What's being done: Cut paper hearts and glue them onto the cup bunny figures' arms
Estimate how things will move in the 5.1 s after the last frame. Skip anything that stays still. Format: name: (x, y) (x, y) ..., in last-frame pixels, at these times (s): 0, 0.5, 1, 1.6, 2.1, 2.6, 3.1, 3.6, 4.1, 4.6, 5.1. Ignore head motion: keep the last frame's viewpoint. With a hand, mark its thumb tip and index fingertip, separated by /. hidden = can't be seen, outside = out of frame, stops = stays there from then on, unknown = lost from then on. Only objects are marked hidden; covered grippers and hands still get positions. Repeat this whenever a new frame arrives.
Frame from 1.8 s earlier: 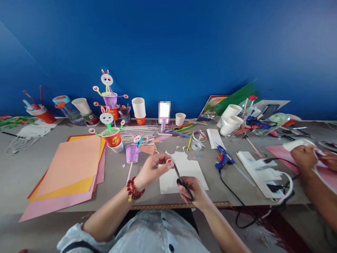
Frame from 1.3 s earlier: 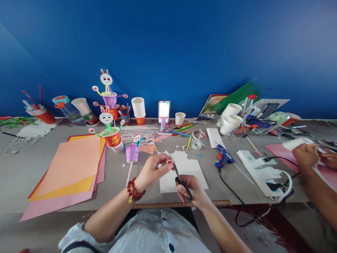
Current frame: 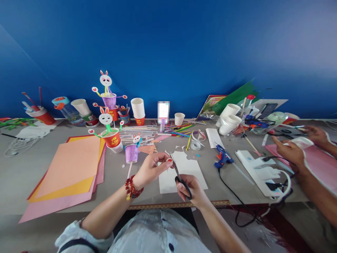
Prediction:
black-handled scissors: (179, 176) (178, 175) (179, 176) (179, 176) (186, 170) (176, 165) (178, 149) (188, 163) (186, 162) (183, 159) (181, 161)
small paper heart cutout: (170, 162) (169, 162) (169, 162) (168, 162) (166, 161) (162, 164) (160, 165) (159, 167) (158, 168) (163, 166) (164, 167)
left hand: (173, 162)/(171, 167) (173, 161)/(172, 167) (173, 161)/(172, 167) (171, 161)/(171, 167) (169, 160)/(170, 167) (163, 164)/(165, 166) (159, 165)/(162, 166) (158, 166)/(160, 167) (159, 167)/(159, 167) (167, 167)/(167, 168) (163, 168)/(165, 166)
right hand: (177, 184)/(181, 190) (176, 184)/(181, 190) (176, 184)/(182, 190) (176, 184)/(183, 190) (176, 174)/(177, 173) (168, 166)/(170, 171) (176, 152)/(181, 156) (189, 166)/(194, 164) (188, 165)/(193, 161) (186, 163)/(188, 158) (183, 165)/(187, 161)

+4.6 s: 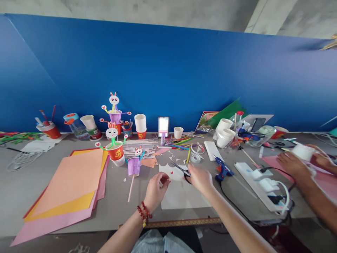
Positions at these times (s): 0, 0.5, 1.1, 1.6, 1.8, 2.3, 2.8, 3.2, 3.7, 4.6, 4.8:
purple cup bunny with blue arms: (134, 166) (134, 166) (135, 166) (155, 178) (158, 178) (156, 180) (159, 180) (161, 180) (163, 182) (164, 186) (162, 187)
left hand: (169, 180)/(169, 180) (165, 181)/(167, 179) (138, 169)/(129, 162) (158, 185)/(140, 169) (158, 188)/(146, 168) (157, 186)/(154, 169) (160, 186)/(156, 167) (164, 187)/(159, 168) (165, 189)/(159, 168) (160, 185)/(164, 172) (155, 171)/(162, 173)
right hand: (187, 176)/(189, 171) (184, 178)/(188, 174) (184, 180)/(189, 178) (156, 185)/(159, 169) (158, 185)/(160, 172) (170, 182)/(164, 167) (165, 172)/(162, 164) (166, 170)/(163, 165) (164, 168)/(163, 168) stops

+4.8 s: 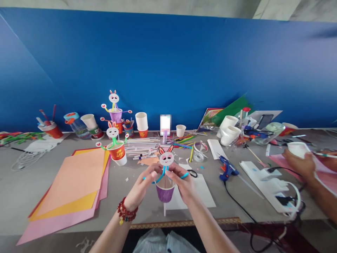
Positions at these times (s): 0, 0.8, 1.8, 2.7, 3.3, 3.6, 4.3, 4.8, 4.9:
purple cup bunny with blue arms: (165, 189) (166, 190) (165, 194) (163, 187) (160, 185) (160, 186) (157, 185) (156, 185) (154, 185)
left hand: (157, 172)/(165, 175) (165, 175)/(163, 179) (162, 177)/(161, 182) (160, 185)/(159, 170) (158, 182)/(157, 168) (159, 182)/(157, 167) (156, 181)/(154, 165) (152, 178)/(151, 164) (151, 177)/(150, 164)
right hand: (166, 171)/(166, 171) (166, 171)/(166, 171) (165, 172)/(163, 170) (175, 170)/(171, 170) (175, 170)/(170, 169) (169, 169)/(163, 175) (176, 167)/(172, 170) (171, 171)/(169, 172) (170, 172)/(168, 173)

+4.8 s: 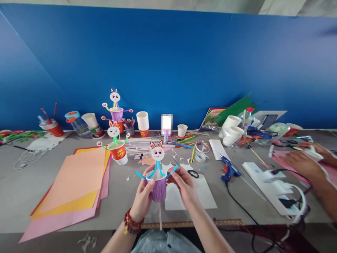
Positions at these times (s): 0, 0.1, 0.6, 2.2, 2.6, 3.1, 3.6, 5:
purple cup bunny with blue arms: (157, 186) (156, 186) (161, 185) (151, 169) stops
red cup bunny with green arms: (118, 150) (118, 150) (118, 150) (117, 148) (124, 158) (141, 175) (151, 180) (162, 183)
left hand: (153, 178)/(152, 164) (152, 178)/(151, 164) (161, 182)/(155, 166) (122, 148)/(115, 145) (129, 164)/(115, 152) (148, 181)/(141, 165) (156, 189)/(152, 171) (165, 192)/(159, 173)
right hand: (172, 171)/(170, 173) (172, 172)/(169, 173) (168, 176)/(168, 176) (161, 187)/(160, 184) (161, 179)/(159, 177) (154, 173)/(152, 169) (166, 173)/(165, 176) (226, 172)/(231, 178)

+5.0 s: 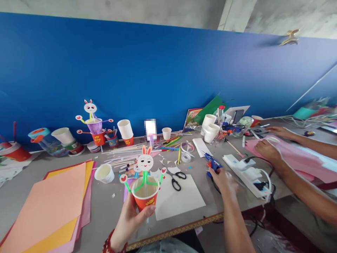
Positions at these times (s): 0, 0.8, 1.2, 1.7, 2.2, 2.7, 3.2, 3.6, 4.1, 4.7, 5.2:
blue hot glue gun: (213, 165) (219, 159) (215, 161) (211, 168) (201, 183) (185, 189) (184, 189) (184, 190) stops
left hand: (151, 203)/(144, 183) (150, 201)/(143, 181) (151, 201)/(145, 180) (153, 201)/(146, 180) (153, 198)/(145, 181) (151, 202)/(143, 182) (151, 203)/(141, 182) (150, 203)/(139, 181) (151, 204)/(139, 180) stops
right hand: (209, 167)/(214, 172) (217, 167)/(217, 167) (210, 169)/(209, 163) (204, 174)/(204, 169) (191, 187)/(191, 192) (179, 194)/(179, 200) (179, 194)/(179, 199) (179, 196)/(180, 200) (180, 195)/(179, 200) (180, 197)/(178, 201) (180, 198)/(179, 204)

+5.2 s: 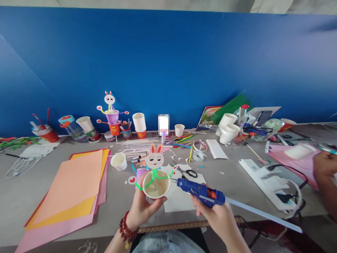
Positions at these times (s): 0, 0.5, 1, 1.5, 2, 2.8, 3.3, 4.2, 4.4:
blue hot glue gun: (201, 190) (206, 192) (226, 162) (222, 167) stops
left hand: (161, 195)/(149, 172) (161, 193)/(149, 172) (159, 187)/(151, 170) (165, 189)/(158, 171) (154, 192)/(150, 173) (163, 199)/(156, 174) (163, 200)/(156, 175) (160, 200)/(155, 178) (160, 199)/(156, 177)
right hand: (194, 195)/(192, 201) (195, 197)/(194, 204) (228, 167)/(227, 162) (222, 170)/(219, 164) (195, 162)/(193, 161) (173, 178)/(174, 180) (172, 178)/(174, 180) (168, 177)/(171, 181) (168, 176)/(170, 179)

